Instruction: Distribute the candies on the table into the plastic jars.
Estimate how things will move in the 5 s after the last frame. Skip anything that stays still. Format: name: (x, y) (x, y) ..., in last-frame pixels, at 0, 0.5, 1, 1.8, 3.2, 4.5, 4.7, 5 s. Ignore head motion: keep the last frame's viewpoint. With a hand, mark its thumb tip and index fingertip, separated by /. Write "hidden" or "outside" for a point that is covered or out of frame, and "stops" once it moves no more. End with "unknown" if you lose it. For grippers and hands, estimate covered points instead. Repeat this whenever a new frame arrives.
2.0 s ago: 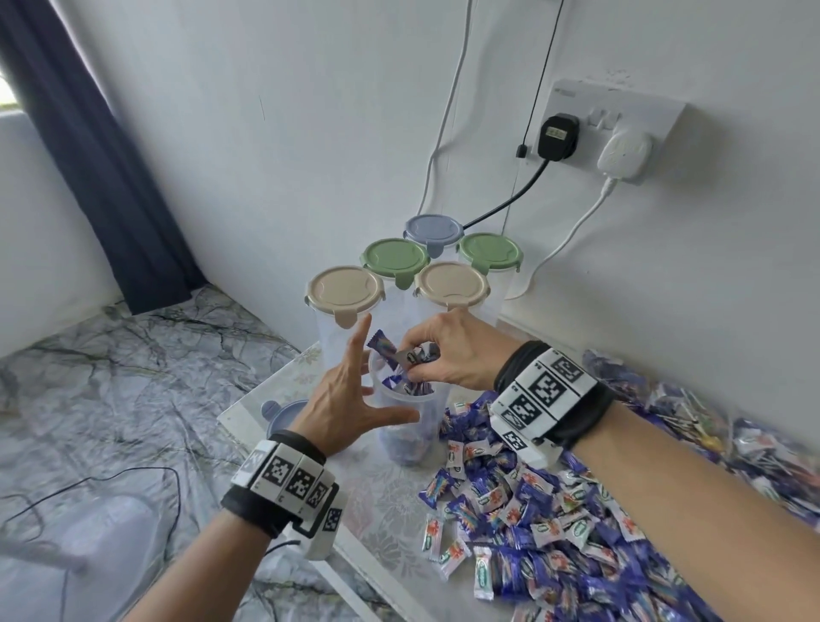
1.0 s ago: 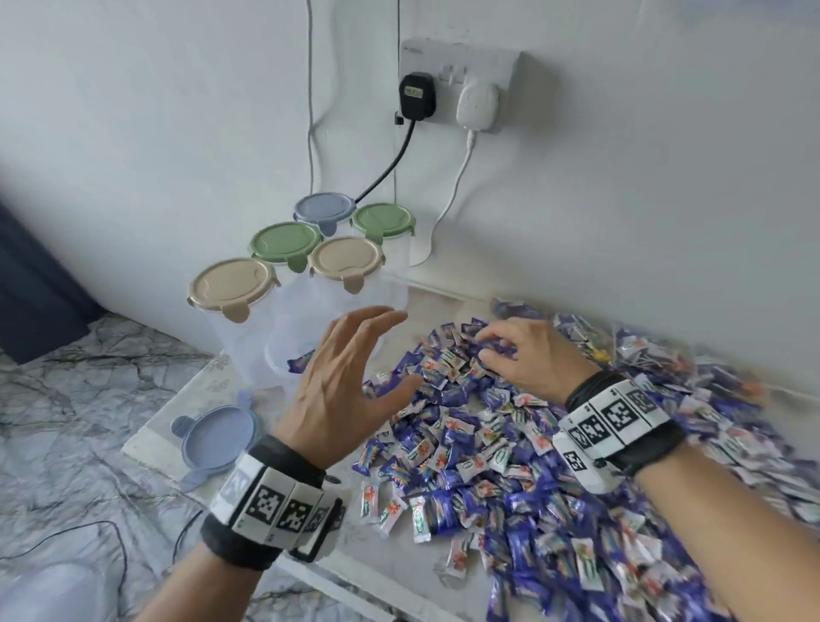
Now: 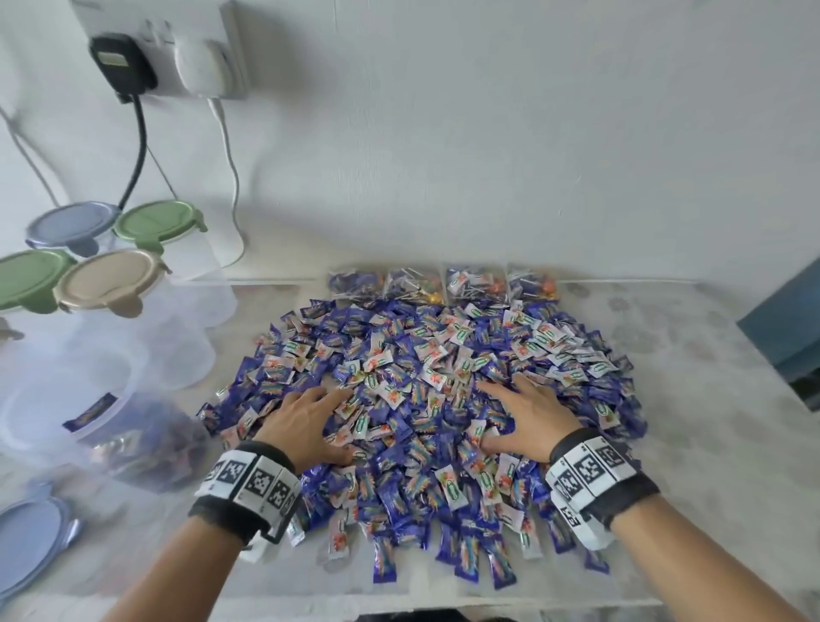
handful of wrapped candies: hidden (345, 412) (337, 400) (304, 355) (82, 387) hidden hidden hidden
handful of wrapped candies: hidden (477, 401) (477, 390) (444, 340) (195, 319) (39, 384) (38, 398) (40, 417)
left hand: (355, 456)/(351, 385) (353, 425)/(361, 387) (343, 406)/(350, 397) (317, 356)/(325, 344) (96, 391)/(103, 363) (112, 439)/outside (114, 438)/outside (113, 439)/outside
right hand: (481, 447)/(479, 379) (476, 421)/(465, 382) (483, 397)/(462, 376) (434, 353)/(421, 326) (208, 341)/(180, 317) (77, 394)/(41, 389) (79, 402)/(44, 400) (65, 408)/(32, 391)

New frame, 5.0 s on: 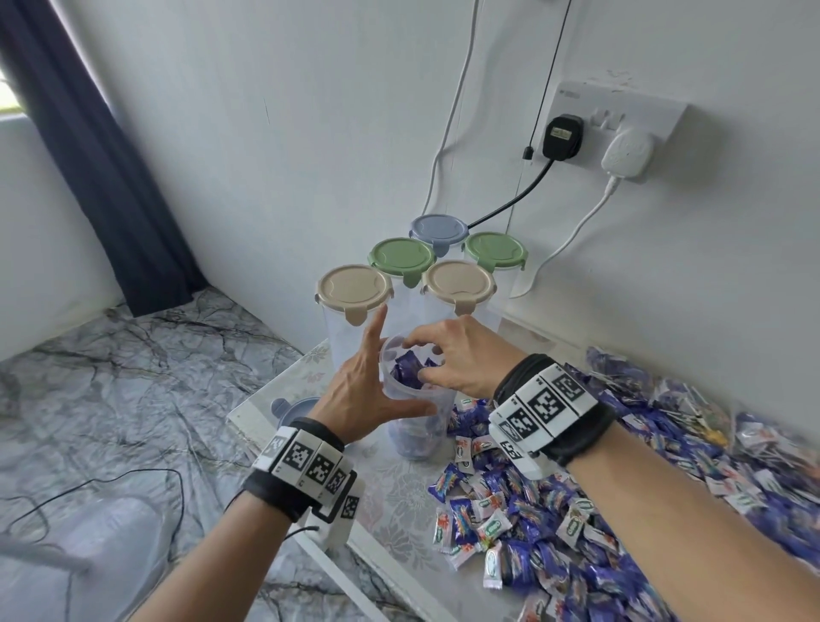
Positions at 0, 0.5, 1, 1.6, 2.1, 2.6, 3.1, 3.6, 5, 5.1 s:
handful of wrapped candies: (410, 367) (429, 373) hidden hidden hidden hidden hidden hidden hidden hidden
handful of wrapped candies: hidden hidden hidden hidden hidden (607, 428) (608, 419) (603, 388) (428, 359) (425, 365)
handful of wrapped candies: hidden hidden hidden hidden hidden (788, 526) outside (781, 462) (520, 342) (510, 336)
left hand: (435, 409)/(384, 303) (454, 404)/(434, 314) (606, 437)/(604, 380) (633, 478)/(622, 404) (618, 473)/(616, 419) (613, 441)/(616, 425) (615, 429)/(622, 418) (613, 402)/(626, 390) (448, 367)/(436, 327) (446, 390)/(425, 312)
right hand: (419, 368)/(402, 343) (483, 344)/(476, 336) (654, 428)/(646, 406) (767, 547)/(811, 493) (748, 549)/(758, 491) (813, 540)/(777, 511) (818, 524)/(810, 502) (756, 465)/(749, 450) (514, 357)/(507, 344) (504, 349)/(496, 338)

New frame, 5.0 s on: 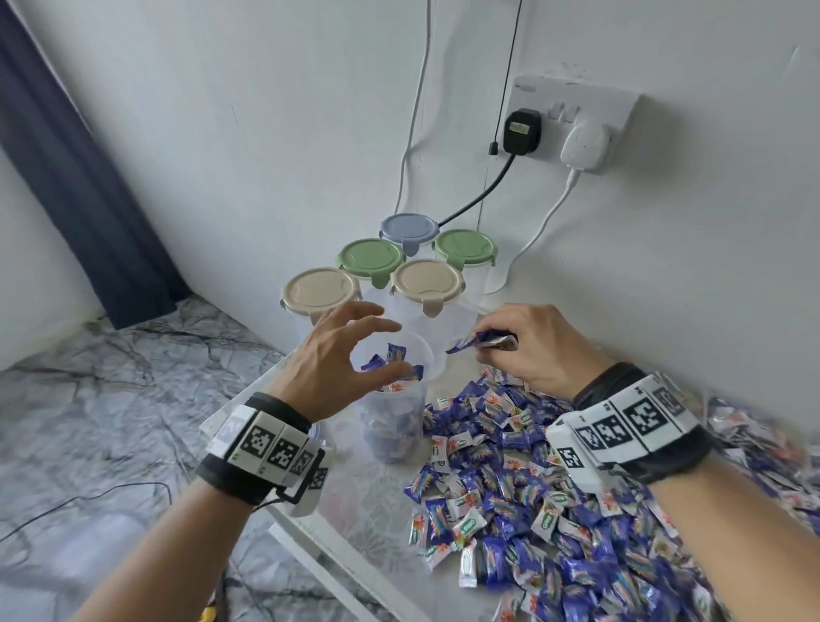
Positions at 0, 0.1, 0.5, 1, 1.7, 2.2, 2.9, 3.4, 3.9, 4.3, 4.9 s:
handful of wrapped candies: (484, 340) (474, 334) (394, 340) (381, 365) hidden hidden hidden hidden hidden hidden hidden
handful of wrapped candies: hidden hidden hidden hidden hidden hidden hidden (582, 450) (575, 424) (555, 391) (426, 346)
handful of wrapped candies: hidden hidden hidden hidden hidden hidden hidden (703, 507) (722, 485) (676, 427) (526, 366)
left hand: (409, 368)/(400, 328) (408, 392)/(389, 313) (407, 412)/(352, 311) (405, 411)/(357, 313) (528, 405)/(523, 337) (614, 486)/(594, 413) (588, 493)/(601, 436) (591, 473)/(601, 447) (589, 442)/(591, 423) (571, 411)/(572, 393) (436, 359)/(439, 336)
right hand: (478, 355)/(472, 342) (467, 347)/(460, 337) (391, 353)/(378, 346) (384, 354)/(369, 342) (550, 383)/(545, 381) (689, 499)/(711, 454) (649, 527)/(661, 471) (710, 522)/(693, 487) (708, 487)/(704, 458) (657, 434)/(652, 410) (519, 378)/(506, 360)

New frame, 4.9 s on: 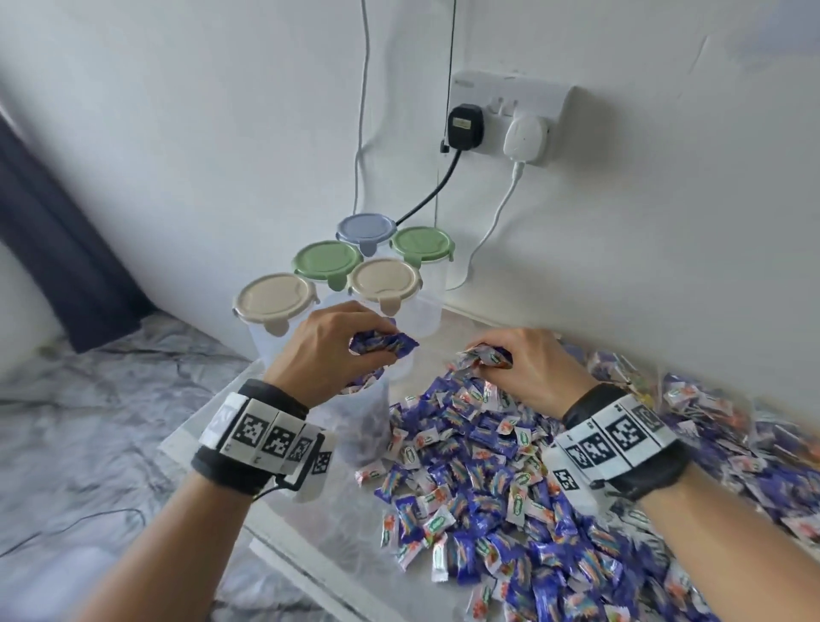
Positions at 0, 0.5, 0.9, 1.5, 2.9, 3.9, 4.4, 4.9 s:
handful of wrapped candies: (382, 345) (352, 367) (345, 368) hidden hidden hidden hidden hidden
handful of wrapped candies: (483, 358) (447, 354) (423, 323) (343, 357) (335, 370) hidden hidden hidden
left hand: (393, 357)/(395, 334) (362, 378)/(370, 352) (367, 401)/(338, 320) (362, 410)/(306, 305) (361, 409)/(306, 308) (516, 416)/(514, 355) (564, 504)/(558, 426) (558, 490)/(565, 430)
right hand: (477, 370)/(463, 353) (444, 367)/(427, 353) (416, 339)/(401, 318) (340, 361)/(331, 346) (345, 383)/(341, 381) (555, 403)/(556, 378) (662, 537)/(687, 461) (672, 547)/(684, 494)

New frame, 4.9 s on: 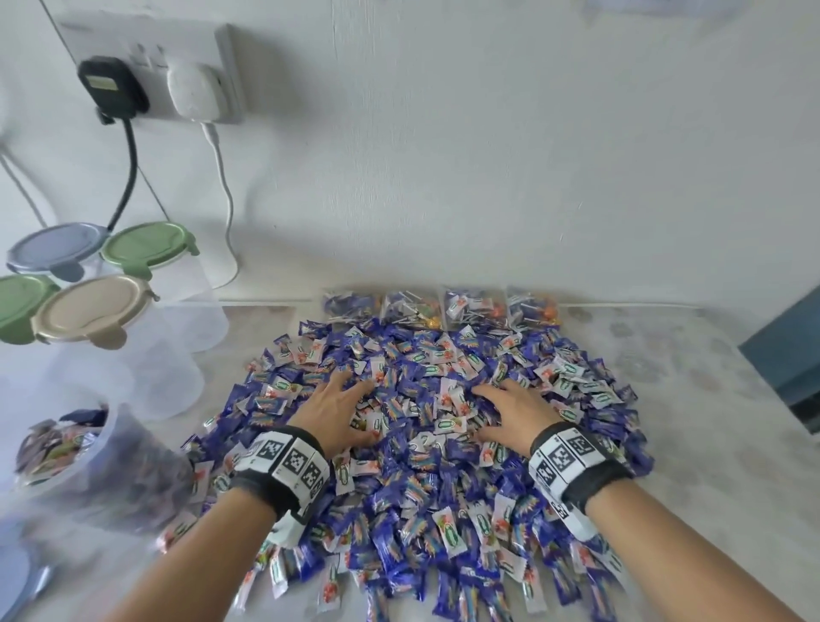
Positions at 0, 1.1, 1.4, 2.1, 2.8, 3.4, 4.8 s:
handful of wrapped candies: hidden (351, 378) (322, 358) (112, 353) (39, 428) (19, 444) hidden
handful of wrapped candies: hidden (484, 367) (445, 339) (250, 327) (159, 345) (78, 347) (3, 429)
left hand: (379, 438)/(374, 380) (360, 385)/(361, 364) (339, 368)/(339, 345) (147, 366)/(136, 335) (63, 424)/(71, 387) (33, 457)/outside (54, 490)/outside
right hand: (473, 435)/(474, 387) (478, 371)/(472, 362) (434, 347)/(429, 337) (250, 329)/(239, 326) (152, 348)/(141, 344) (71, 352)/(53, 350) (42, 423)/outside

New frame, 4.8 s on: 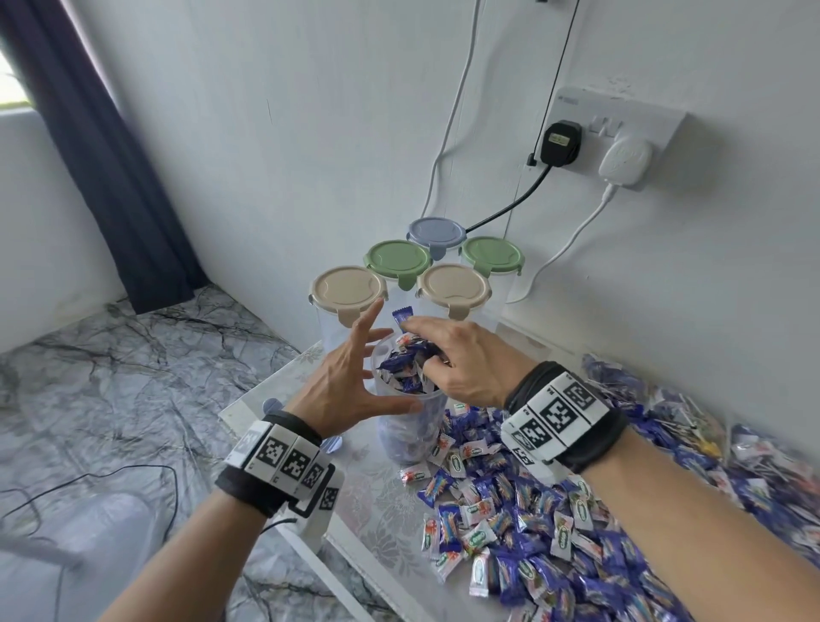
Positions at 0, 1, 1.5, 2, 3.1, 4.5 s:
open clear plastic jar: (409, 408) (409, 408) (409, 408) (409, 408) (409, 408) (401, 385)
clear jar with beige lid: (350, 327) (350, 327) (350, 327) (350, 327) (350, 327) (323, 306)
handful of wrapped candies: (410, 346) (390, 356) (402, 364) (401, 367) (414, 365) hidden
left hand: (420, 404)/(381, 296) (418, 404)/(379, 297) (414, 406)/(378, 302) (414, 407)/(377, 301) (412, 412)/(384, 328) (327, 317)/(272, 258)
right hand: (431, 355)/(401, 327) (407, 380)/(391, 338) (431, 364)/(397, 347) (426, 368)/(379, 355) (462, 373)/(453, 327) (387, 417)/(416, 359)

